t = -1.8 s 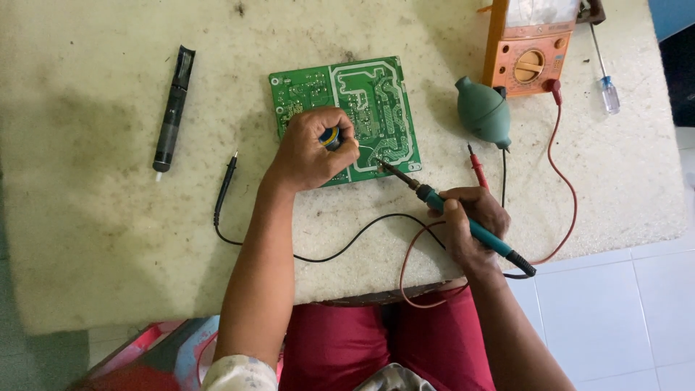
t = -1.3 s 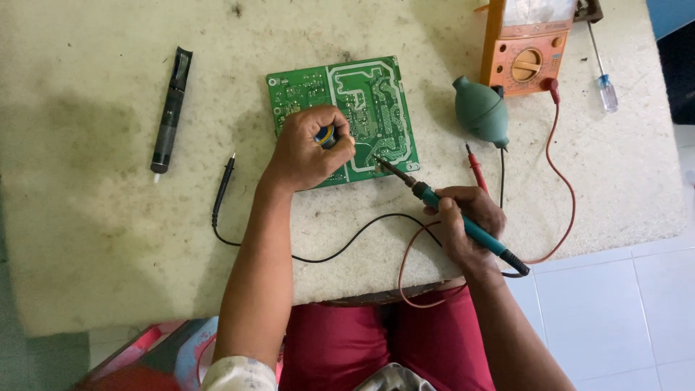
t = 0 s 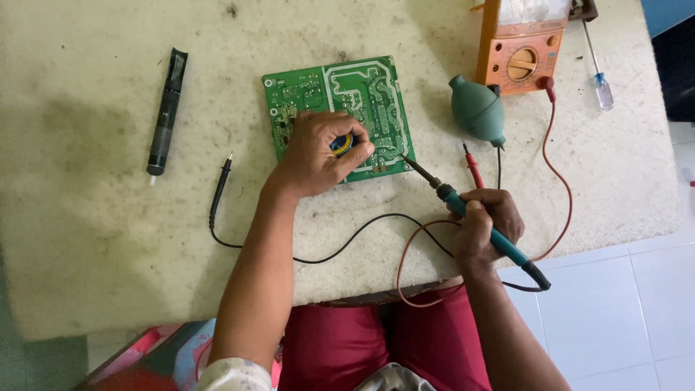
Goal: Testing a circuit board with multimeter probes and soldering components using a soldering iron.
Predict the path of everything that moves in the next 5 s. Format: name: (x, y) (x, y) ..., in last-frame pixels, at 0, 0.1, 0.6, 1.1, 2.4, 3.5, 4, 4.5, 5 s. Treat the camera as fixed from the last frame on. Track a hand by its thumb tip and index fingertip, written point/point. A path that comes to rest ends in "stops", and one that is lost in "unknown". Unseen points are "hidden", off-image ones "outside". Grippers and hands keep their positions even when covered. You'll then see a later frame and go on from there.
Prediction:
teal soldering iron: (474, 219) (473, 219) (472, 220) (472, 221) (461, 219) (458, 220) (458, 219) (465, 211) (447, 215)
yellow and blue solder wire spool: (341, 143) (341, 143) (339, 143) (340, 143) (331, 143) (325, 142) (325, 142) (308, 191) (319, 209)
left hand: (373, 143)/(366, 151) (372, 143)/(365, 149) (372, 141)/(364, 149) (373, 143)/(364, 150) (357, 148)/(351, 153) (349, 149)/(343, 154) (350, 146)/(346, 151) (332, 170)/(329, 174) (340, 188)/(337, 192)
right hand: (472, 209)/(464, 199) (474, 209)/(466, 200) (472, 209)/(462, 200) (471, 209)/(461, 200) (461, 207)/(450, 203) (452, 206)/(441, 199) (450, 205)/(439, 199) (466, 198)/(454, 189) (442, 201)/(433, 195)

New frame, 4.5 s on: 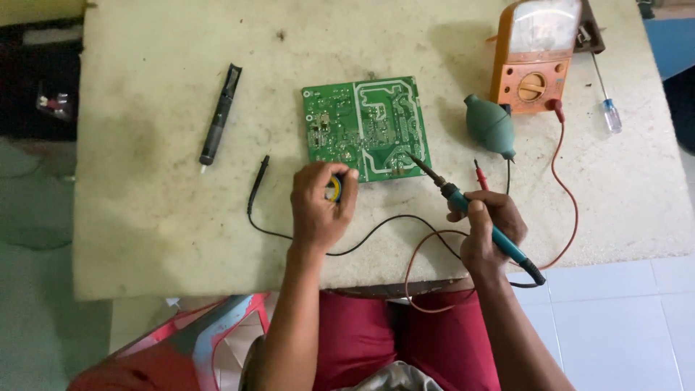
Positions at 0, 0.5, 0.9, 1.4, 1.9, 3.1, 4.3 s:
teal soldering iron: (475, 216) (458, 220) (455, 222) (455, 220) (453, 221) (456, 226) (461, 228)
yellow and blue solder wire spool: (332, 189) (340, 206) (342, 207) (345, 212) stops
left hand: (354, 171)/(351, 175) (361, 188)/(358, 192) (362, 188)/(358, 194) (363, 192)/(361, 202) (364, 193)/(362, 206) (364, 196)/(362, 207) (368, 198)/(364, 208)
right hand: (476, 204)/(466, 196) (454, 206)/(445, 201) (452, 207)/(443, 203) (446, 205)/(439, 202) (448, 208)/(439, 204) (452, 214)/(443, 211) (454, 216)/(446, 211)

